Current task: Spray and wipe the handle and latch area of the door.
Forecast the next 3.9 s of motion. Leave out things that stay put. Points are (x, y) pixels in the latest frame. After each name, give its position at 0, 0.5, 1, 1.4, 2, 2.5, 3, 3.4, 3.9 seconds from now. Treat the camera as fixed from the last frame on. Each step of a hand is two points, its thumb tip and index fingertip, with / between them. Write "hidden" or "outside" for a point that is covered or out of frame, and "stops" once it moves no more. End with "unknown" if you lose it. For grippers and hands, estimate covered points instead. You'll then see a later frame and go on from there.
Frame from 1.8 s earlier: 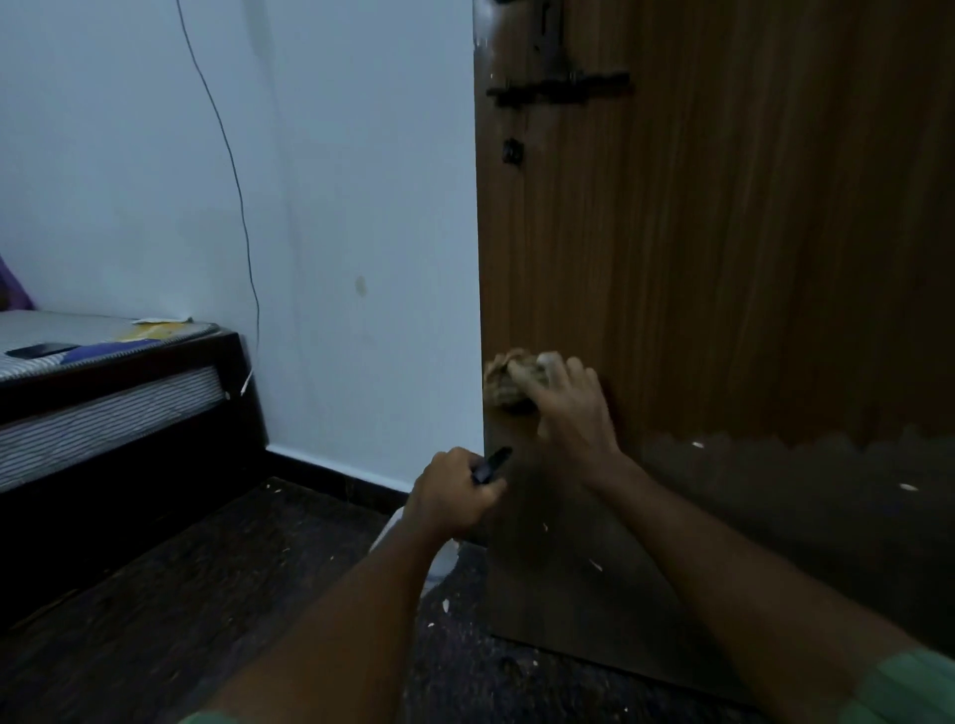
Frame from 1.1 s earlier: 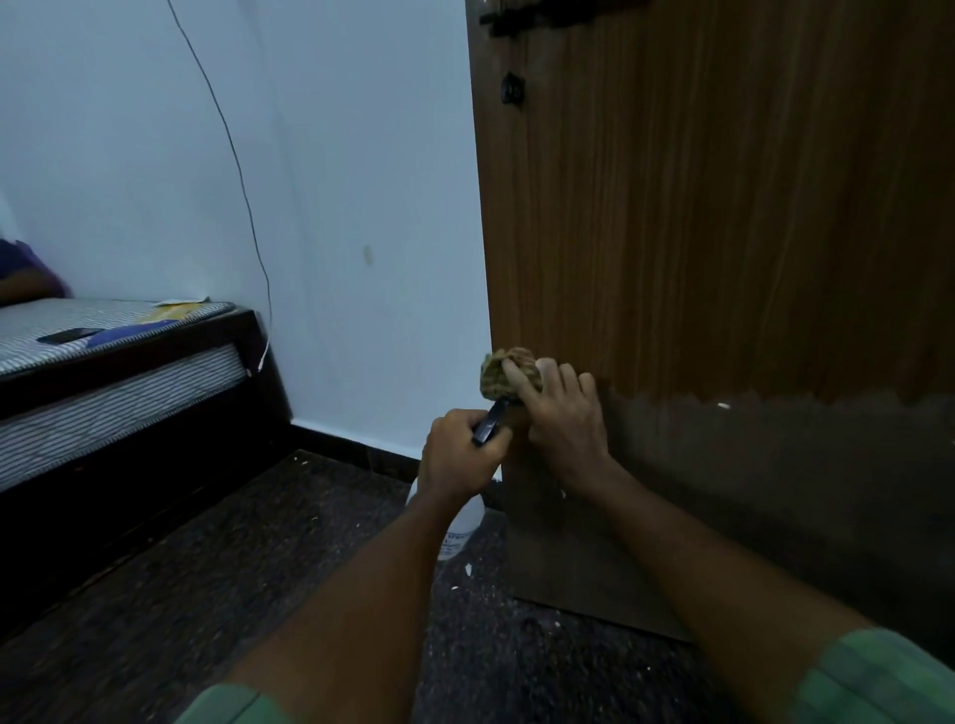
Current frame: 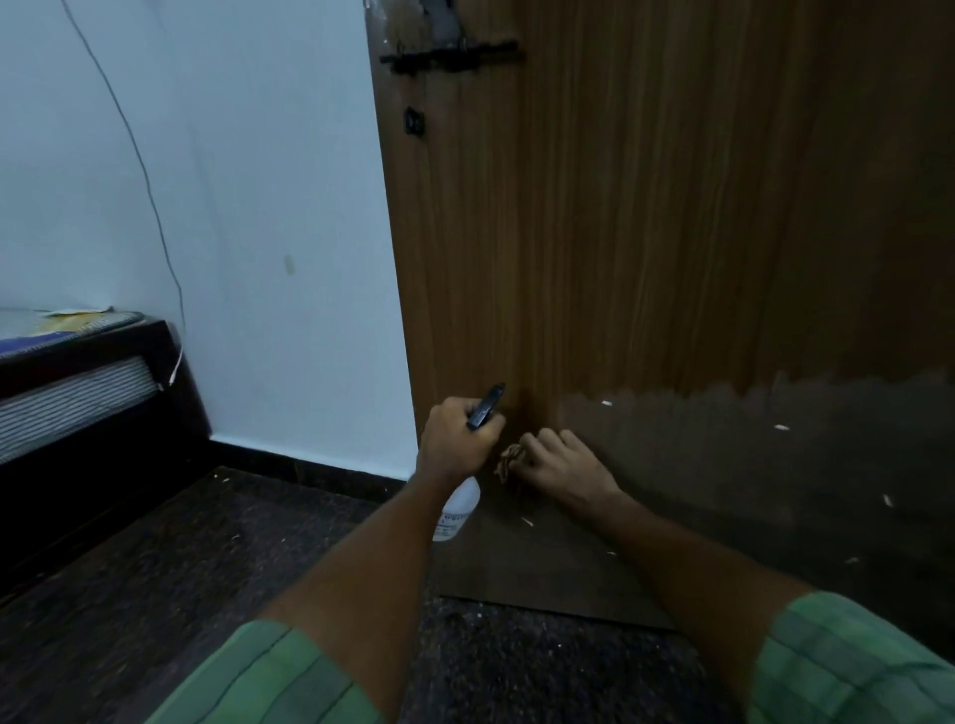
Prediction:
white spray bottle with dark nozzle: (458, 484) (487, 479) (522, 479) (556, 471) (609, 470) (649, 462) (673, 468) (709, 466) (770, 465)
beige checkered cloth: (512, 461) (548, 413) (583, 444) (618, 414) (679, 409) (725, 371) (770, 360) (803, 371) (851, 404)
left hand: (496, 419)/(489, 437) (538, 415)/(535, 429) (572, 419)/(556, 440) (602, 409)/(592, 431) (653, 406)/(644, 428) (697, 397)/(684, 420) (716, 405)/(713, 424) (760, 405)/(750, 425) (827, 401)/(823, 426)
right hand: (545, 478)/(516, 455) (558, 447)/(542, 414) (622, 463)/(588, 441) (631, 443)/(606, 413) (694, 439)/(671, 400) (743, 407)/(737, 364) (804, 389)/(790, 360) (842, 398)/(824, 371) (875, 429)/(861, 404)

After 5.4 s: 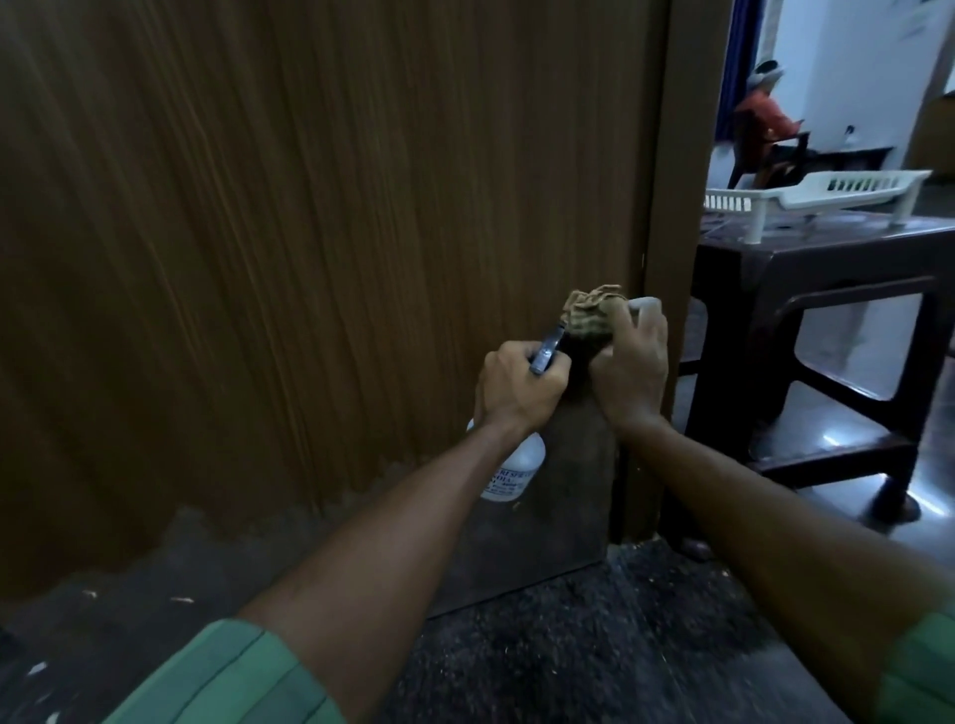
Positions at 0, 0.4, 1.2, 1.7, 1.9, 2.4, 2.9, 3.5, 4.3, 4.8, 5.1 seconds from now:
white spray bottle with dark nozzle: (515, 443) (525, 465) (504, 556) (494, 540) (495, 534) (466, 539) (440, 544) (389, 551) (300, 613) (271, 618) (222, 639)
beige checkered cloth: (592, 312) (600, 315) (591, 396) (582, 478) (583, 400) (534, 407) (500, 436) (472, 518) (407, 510) (368, 475) (363, 546)
left hand: (555, 358)/(543, 388) (572, 386)/(561, 414) (563, 489)/(544, 511) (551, 483)/(530, 500) (547, 477)/(527, 495) (521, 478)/(503, 497) (492, 474)/(477, 498) (439, 479)/(426, 504) (364, 540)/(347, 563) (339, 541)/(316, 562) (299, 558)/(273, 584)
right hand: (615, 347)/(607, 319) (618, 346)/(615, 312) (619, 430)/(602, 388) (599, 510)/(583, 474) (601, 435)/(596, 402) (562, 424)/(552, 395) (517, 451)/(509, 434) (501, 518)/(475, 507) (420, 510)/(400, 498) (389, 483)/(371, 460) (390, 541)/(362, 534)

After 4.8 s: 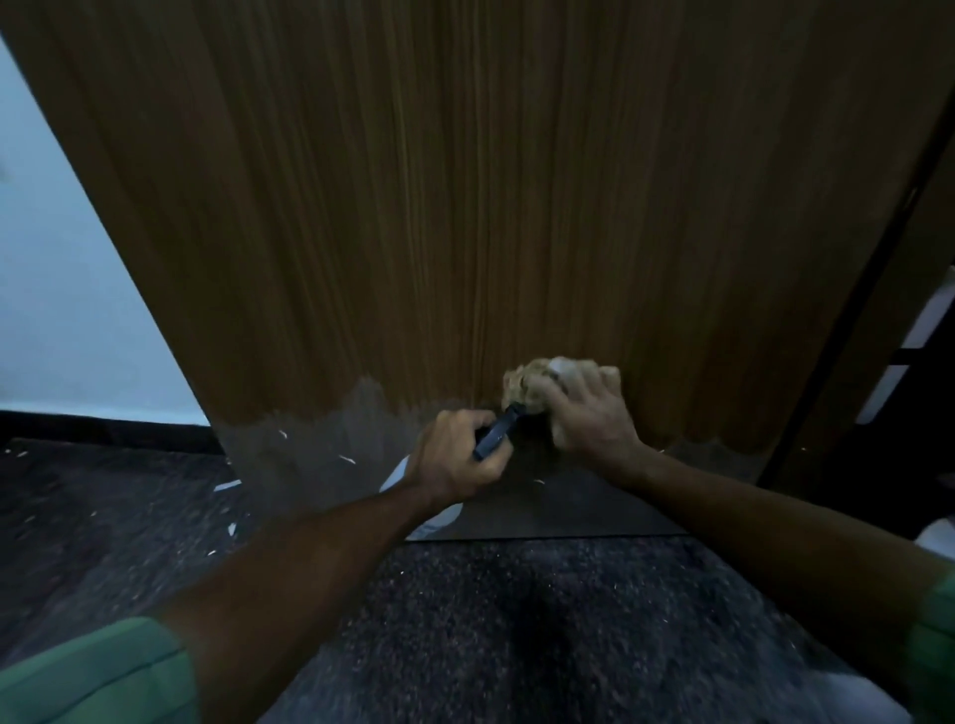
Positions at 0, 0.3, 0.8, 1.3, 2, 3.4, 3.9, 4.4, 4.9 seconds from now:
white spray bottle with dark nozzle: (437, 490) (398, 495) (367, 508) (332, 511) (250, 522) (140, 551) (127, 556) (104, 577) (91, 576)
beige checkered cloth: (530, 385) (506, 453) (467, 418) (447, 437) (378, 380) (300, 467) (254, 426) (209, 375) (205, 411)
left hand: (502, 438)/(479, 452) (465, 444)/(442, 460) (441, 457)/(422, 472) (407, 465)/(383, 480) (333, 459)/(303, 481) (231, 476)/(191, 500) (213, 477)/(176, 504) (199, 492)/(165, 522) (174, 491)/(150, 522)
right hand: (549, 398)/(536, 371) (532, 454)/(508, 441) (491, 421)/(466, 397) (479, 452)/(448, 429) (416, 405)/(384, 362) (333, 469)/(310, 452) (294, 450)/(254, 420) (253, 410)/(214, 363) (251, 440)/(211, 394)

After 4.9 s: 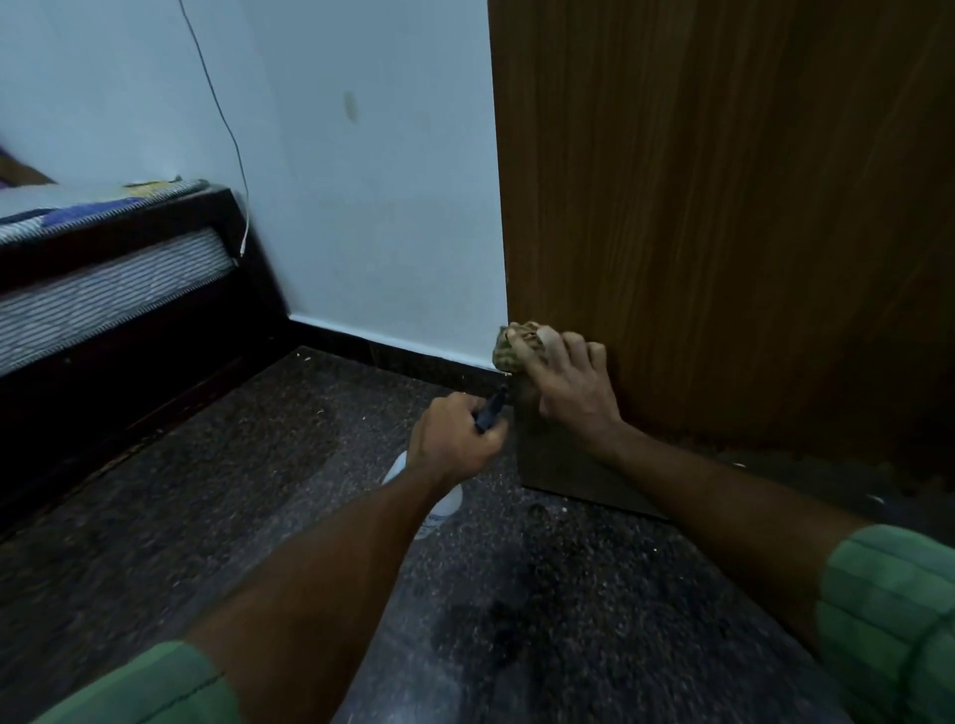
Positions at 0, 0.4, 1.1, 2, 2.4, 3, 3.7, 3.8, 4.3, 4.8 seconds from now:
white spray bottle with dark nozzle: (439, 478) (441, 486) (460, 488) (526, 496) (527, 500) (608, 494) (705, 498) (720, 498) (793, 508) (861, 520)
beige checkered cloth: (516, 348) (512, 391) (542, 447) (611, 408) (637, 446) (687, 456) (787, 517) (820, 461) (899, 470) (939, 541)
left hand: (501, 418)/(482, 442) (502, 428)/(485, 448) (519, 433)/(499, 450) (591, 457)/(568, 471) (610, 489)/(591, 493) (675, 458)/(654, 470) (787, 466)/(757, 479) (805, 466)/(777, 479) (883, 477)/(862, 491) outside/(937, 502)
right hand: (552, 384)/(525, 332) (539, 413)/(520, 387) (567, 455)/(545, 439) (643, 440)/(622, 396) (671, 466)/(649, 432) (711, 473)/(691, 446) (826, 523)/(788, 501) (845, 473)/(821, 447) (932, 486)/(901, 456) outside/(939, 533)

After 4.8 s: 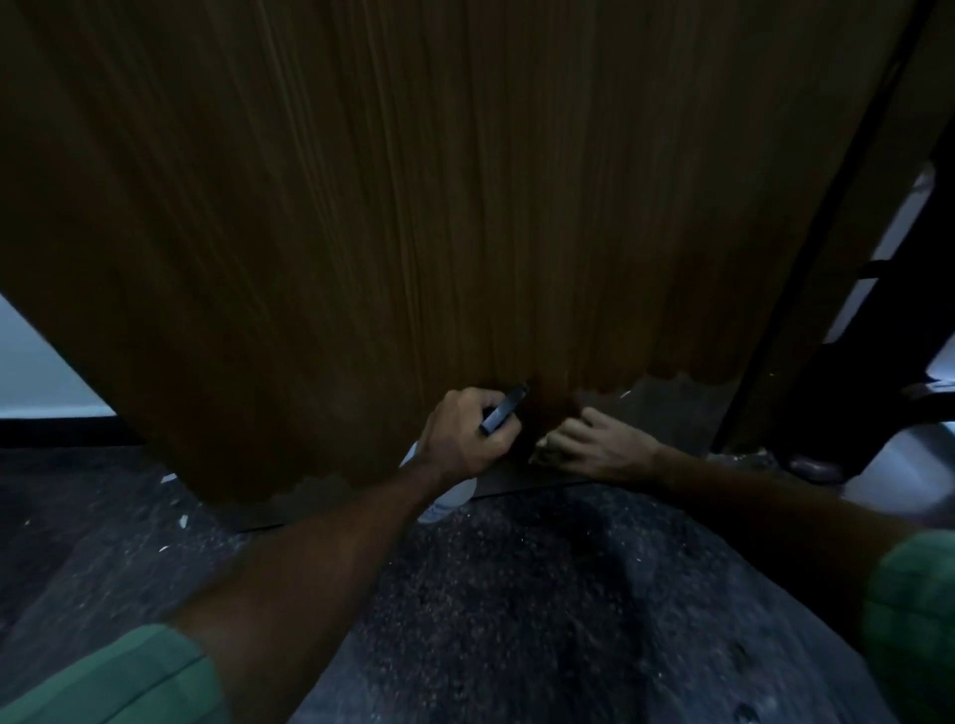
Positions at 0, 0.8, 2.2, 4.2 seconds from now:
white spray bottle with dark nozzle: (451, 470) (498, 464) (582, 458) (522, 475)
beige checkered cloth: (548, 452) (597, 379) (701, 375) hidden
left hand: (514, 415)/(497, 435) (555, 413)/(541, 433) (648, 413)/(633, 430) (596, 445)/(572, 455)
right hand: (575, 455)/(544, 447) (604, 388)/(592, 372) (735, 386)/(723, 366) unknown

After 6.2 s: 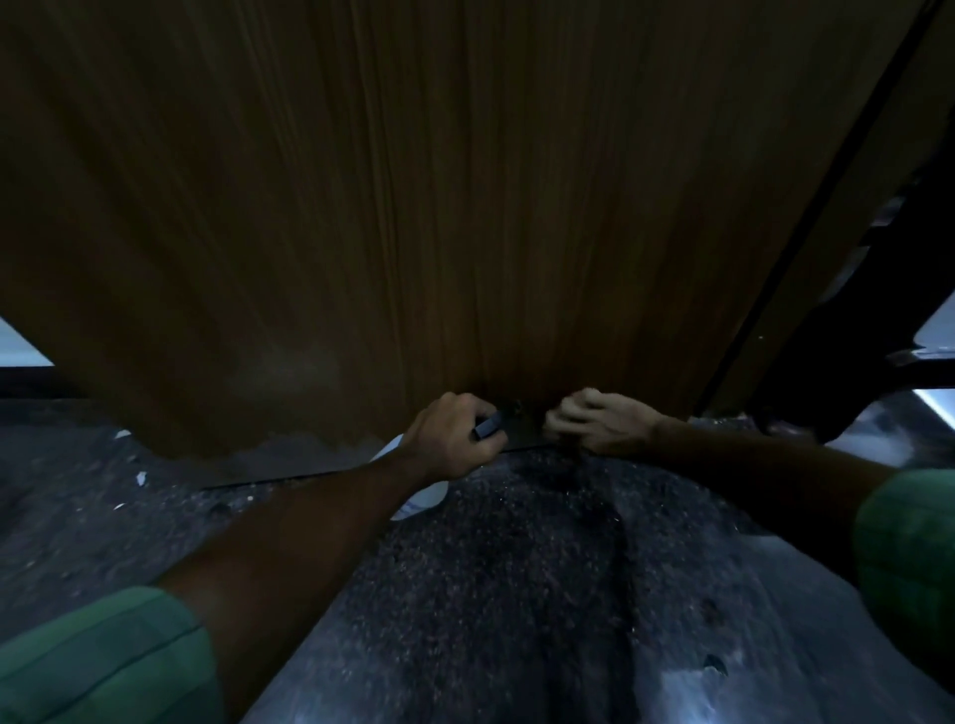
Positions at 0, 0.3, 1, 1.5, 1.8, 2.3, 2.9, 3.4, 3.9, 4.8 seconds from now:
white spray bottle with dark nozzle: (425, 469) (403, 474) (343, 492) (307, 513) (287, 526) (245, 537) (196, 548) (151, 563) (114, 584) (22, 596)
beige checkered cloth: hidden (537, 446) (447, 420) (455, 460) (408, 443) (394, 466) (303, 439) (314, 478) (253, 462) (189, 483)
left hand: (501, 431)/(473, 443) (479, 434)/(451, 449) (421, 448)/(392, 462) (392, 466)/(364, 481) (376, 476)/(346, 491) (339, 483)/(304, 500) (295, 488)/(262, 505) (254, 499)/(226, 518) (216, 512)/(188, 511) (117, 501)/(74, 529)

